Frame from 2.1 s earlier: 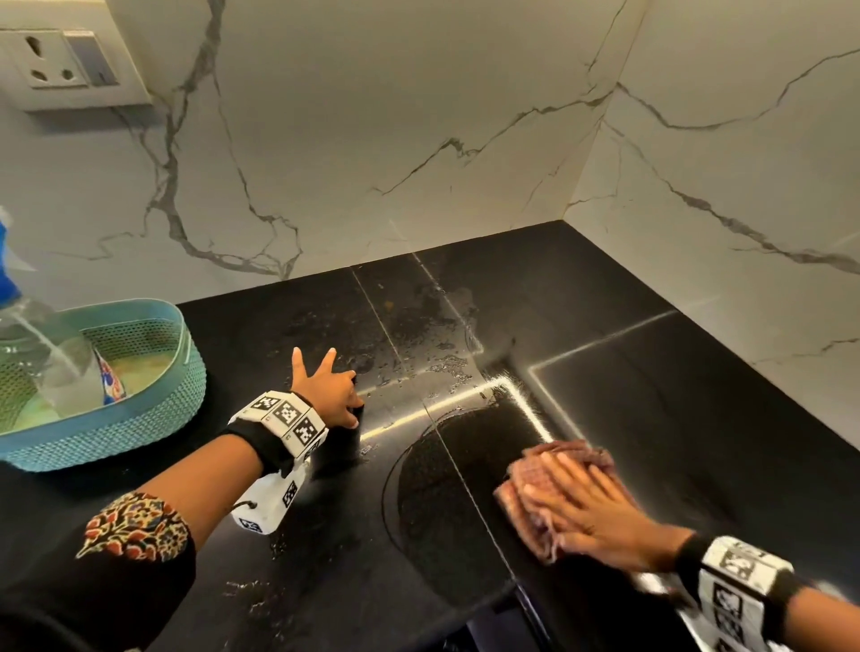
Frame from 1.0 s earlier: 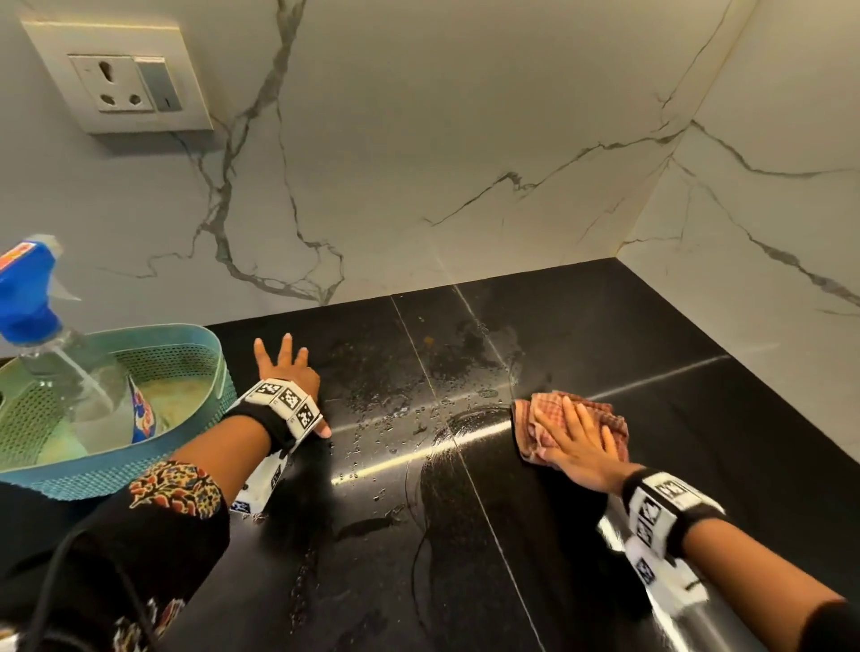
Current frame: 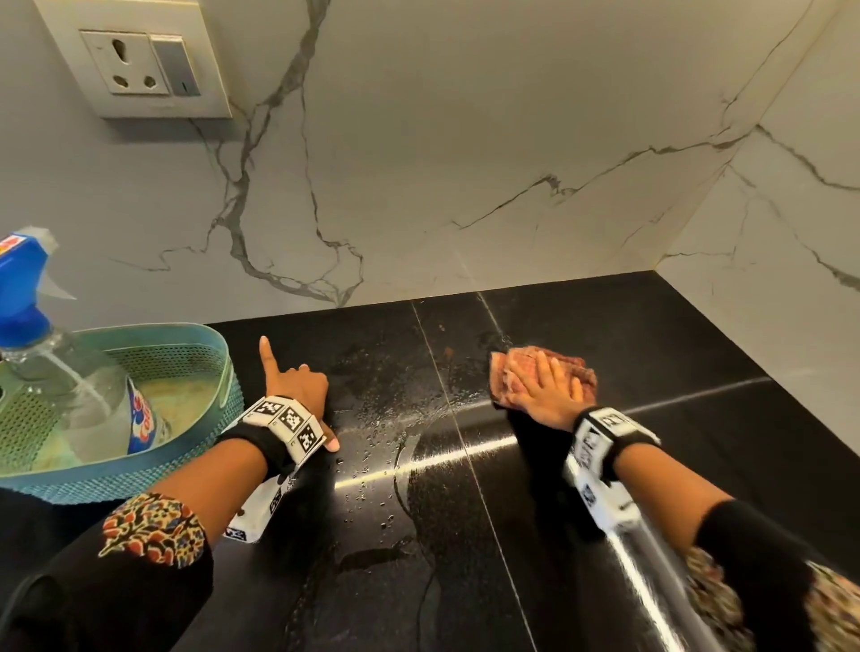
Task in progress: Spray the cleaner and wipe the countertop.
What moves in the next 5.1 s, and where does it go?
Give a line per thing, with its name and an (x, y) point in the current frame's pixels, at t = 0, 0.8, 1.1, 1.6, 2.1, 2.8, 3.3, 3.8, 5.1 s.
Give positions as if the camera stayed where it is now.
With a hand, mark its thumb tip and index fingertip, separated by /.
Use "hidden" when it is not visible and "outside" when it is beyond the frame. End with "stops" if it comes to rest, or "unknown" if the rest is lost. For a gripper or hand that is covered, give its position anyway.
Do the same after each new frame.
red checkered cloth: (540, 378) (556, 368) (445, 338) (520, 407) (555, 306) (490, 305) (388, 321) (423, 365) (507, 498)
left hand: (346, 445)/(311, 396) (343, 442)/(318, 374) (342, 442)/(319, 372) (343, 441)/(322, 369) (339, 442)/(320, 365) (339, 441)/(319, 364) (338, 441)/(315, 362) (344, 441)/(311, 362) (170, 507)/(187, 471)
right hand: (512, 393)/(516, 363) (534, 387)/(533, 354) (421, 356)/(424, 328) (506, 440)/(488, 404) (525, 307)/(538, 295) (460, 303)/(478, 291) (357, 331)/(365, 311) (397, 388)/(391, 358) (449, 499)/(480, 459)

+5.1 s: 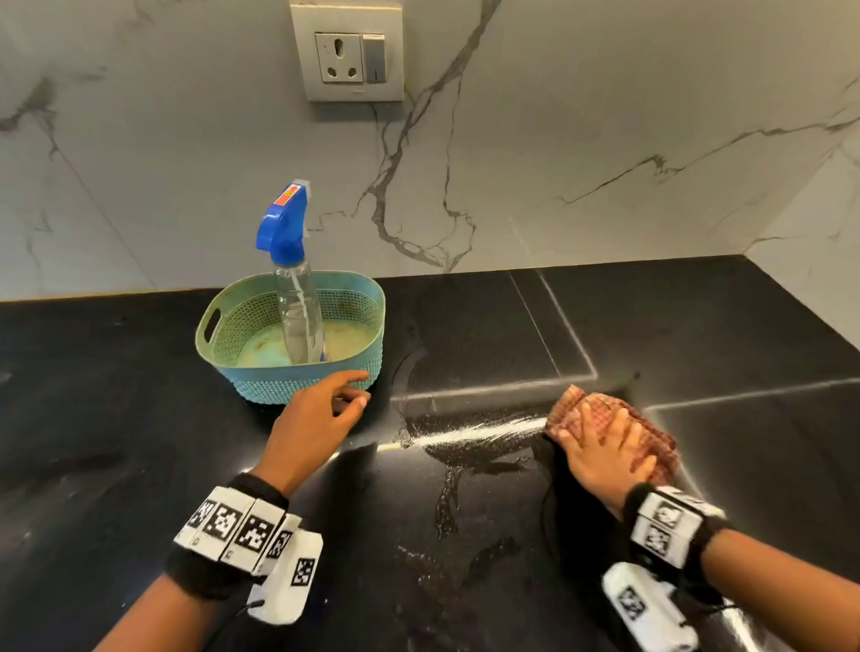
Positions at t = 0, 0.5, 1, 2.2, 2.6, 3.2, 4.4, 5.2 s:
red checkered cloth: (611, 433) (452, 498) (532, 546) (456, 537) (406, 348) (364, 319) (447, 574) (295, 606)
teal plastic basket with spray bottle: (294, 336) (294, 336) (294, 336) (293, 329) (255, 286) (237, 257) (320, 321) (303, 327)
left hand: (364, 399)/(373, 375) (346, 458)/(356, 437) (328, 469)/(342, 448) (254, 374)/(229, 363) (216, 329)/(190, 319) (199, 295)/(170, 283) (306, 355)/(282, 345) (266, 366)/(251, 328)
right hand: (559, 430)/(583, 402) (435, 544)/(413, 489) (483, 529)/(520, 490) (422, 571)/(430, 515) (371, 375)/(373, 342) (316, 339)/(322, 314) (413, 615)/(419, 548) (317, 621)/(300, 580)

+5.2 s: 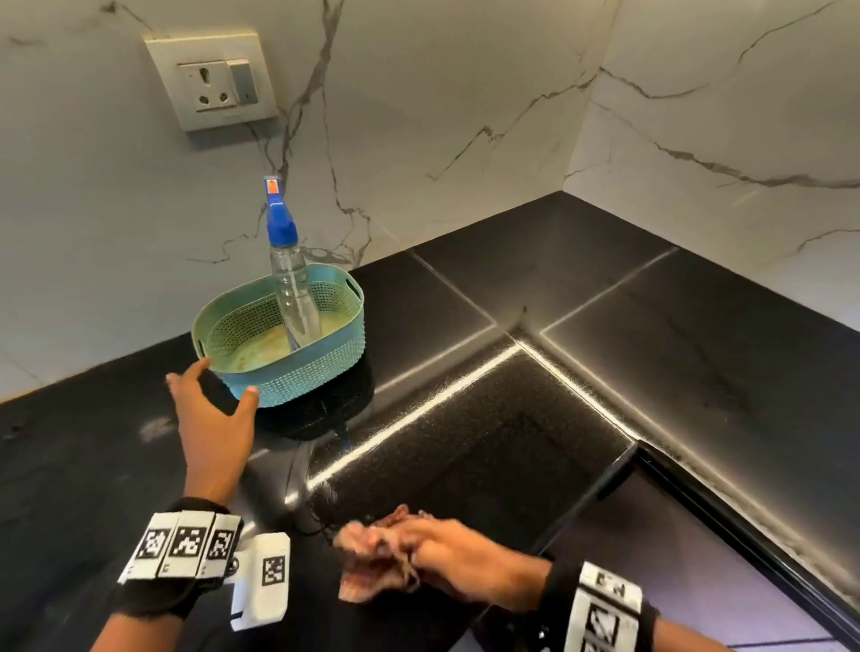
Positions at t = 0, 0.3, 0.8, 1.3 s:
red checkered cloth: (380, 554) (333, 445) (221, 322) (248, 343)
left hand: (253, 385)/(220, 358) (249, 386)/(294, 394) (190, 335)/(152, 305) (226, 312)/(232, 311)
right hand: (405, 551)/(373, 537) (363, 400)/(323, 426) (210, 283)/(211, 252) (218, 309)/(221, 327)

